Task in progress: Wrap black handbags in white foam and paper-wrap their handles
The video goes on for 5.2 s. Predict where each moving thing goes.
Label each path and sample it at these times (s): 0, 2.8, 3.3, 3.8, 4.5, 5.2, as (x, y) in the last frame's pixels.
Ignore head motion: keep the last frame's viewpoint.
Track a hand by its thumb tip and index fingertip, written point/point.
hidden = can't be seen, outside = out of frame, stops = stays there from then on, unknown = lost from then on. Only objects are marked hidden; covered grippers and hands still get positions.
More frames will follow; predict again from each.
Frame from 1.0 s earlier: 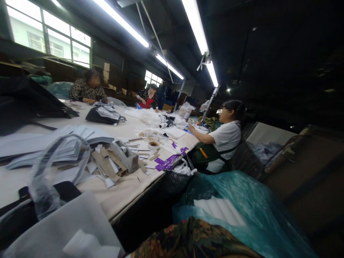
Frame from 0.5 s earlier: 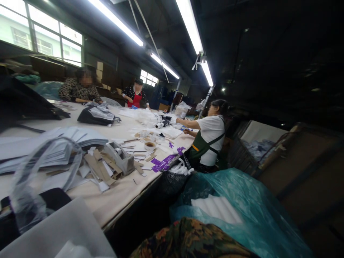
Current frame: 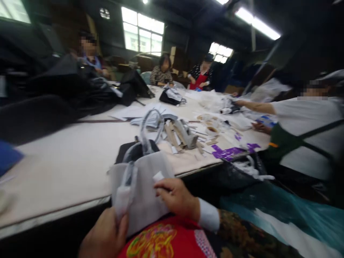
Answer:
black handbag wrapped in white foam: (141, 185) (146, 184) (149, 187) (149, 194) (148, 191) (148, 194)
right hand: (157, 191)/(151, 189) (207, 151)/(204, 146) (179, 143)/(182, 136) (173, 163)/(168, 173) (180, 189)/(185, 198) (170, 174)/(173, 184)

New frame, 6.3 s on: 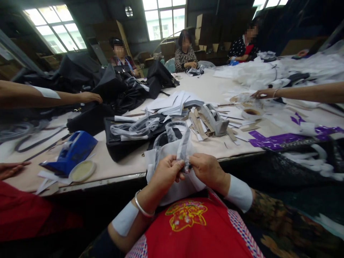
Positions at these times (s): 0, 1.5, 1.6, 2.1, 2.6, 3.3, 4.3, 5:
left hand: (187, 161)/(184, 163) (181, 168)/(184, 172) (180, 168)/(183, 173) (182, 163)/(181, 173) (182, 171)/(188, 171) (181, 164)/(182, 171) (184, 174)/(186, 177) (183, 168)/(185, 172)
right hand: (192, 163)/(190, 166) (180, 166)/(185, 168) (179, 164)/(183, 169) (183, 169)/(182, 173) (186, 171)/(185, 176) (183, 170)/(187, 175) (181, 161)/(186, 169) (184, 157)/(189, 166)

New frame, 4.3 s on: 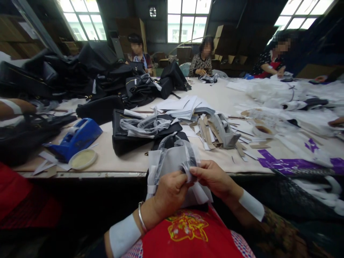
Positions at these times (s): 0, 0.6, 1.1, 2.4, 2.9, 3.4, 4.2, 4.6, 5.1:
white paper strip with brown backing: hidden hidden hidden hidden hidden hidden hidden (210, 148) (204, 152)
left hand: (190, 183)/(191, 187) (189, 176)/(191, 181) (186, 164)/(191, 170) (185, 161)/(185, 170) stops
right hand: (191, 169)/(193, 178) (193, 165)/(197, 176) (184, 166)/(185, 171) (215, 145)/(213, 149) (224, 153)/(220, 153) (211, 139)/(210, 142) (221, 137)/(220, 140) (221, 149)/(220, 150) (209, 156)/(210, 156)

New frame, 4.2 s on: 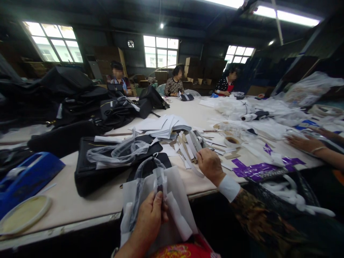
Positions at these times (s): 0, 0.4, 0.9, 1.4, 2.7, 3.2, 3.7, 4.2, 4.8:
black handbag wrapped in white foam: (155, 201) (158, 203) (159, 201) (158, 202) (159, 203) (158, 201) (156, 207) (143, 214) (142, 214)
white paper strip with brown backing: hidden (191, 166) (186, 172) (202, 178) (196, 183) (186, 209) (197, 232) (176, 215) (181, 234)
left hand: (163, 191)/(165, 202) (164, 192)/(166, 202) (165, 191)/(166, 201) (164, 191)/(166, 201) (164, 193)/(166, 203) (163, 192)/(165, 202) (164, 196)/(166, 206) (159, 204)/(168, 213) (164, 210)/(171, 220)
right hand: (197, 155)/(197, 158) (200, 166)/(200, 168) (190, 176)/(192, 175) (194, 168)/(192, 165) (190, 173)/(191, 174) (180, 218)/(183, 213) (184, 231)/(186, 235) (164, 217)/(168, 223) (172, 225)/(176, 234)

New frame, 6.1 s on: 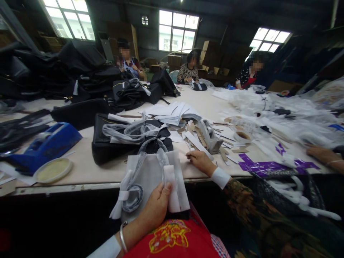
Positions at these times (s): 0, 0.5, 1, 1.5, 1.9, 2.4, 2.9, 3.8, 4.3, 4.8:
white paper strip with brown backing: (192, 157) (200, 166) (196, 171) (202, 179) (203, 186) (195, 194) (192, 202) (198, 204) (171, 202) (167, 203)
left hand: (172, 183)/(177, 186) (172, 183)/(177, 186) (172, 183)/(176, 185) (173, 183)/(176, 184) (171, 184)/(175, 187) (172, 186)/(174, 189) (176, 195)/(178, 195) (171, 195)/(174, 196) (172, 198)/(175, 195) (172, 196)/(171, 199)
right hand: (189, 157)/(186, 158) (193, 154)/(194, 152) (190, 154)/(191, 154) (193, 154)/(191, 155) (185, 167)/(186, 168) (176, 186)/(171, 188) (172, 185)/(174, 190) (176, 188)/(173, 196) (161, 196)/(163, 190) (163, 196)/(161, 186)

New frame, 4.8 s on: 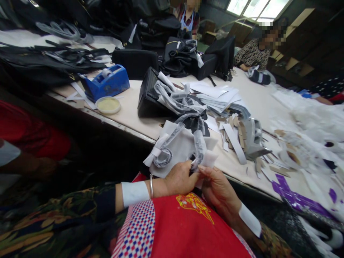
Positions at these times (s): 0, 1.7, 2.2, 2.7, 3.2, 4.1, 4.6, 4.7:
white paper strip with brown backing: (199, 176) (193, 158) (191, 159) (190, 160) (189, 162) hidden hidden hidden
left hand: (202, 172)/(197, 173) (199, 170)/(195, 179) (198, 177)/(197, 178) (200, 173)/(202, 172) (203, 171)/(204, 173) (198, 169)/(200, 172) unknown
right hand: (198, 168)/(195, 159) (204, 175)/(200, 178) (192, 164)/(192, 168) (192, 166)/(190, 169) (192, 163)/(195, 166) (193, 163)/(195, 166) (191, 170)/(194, 174) (196, 174)/(196, 175)

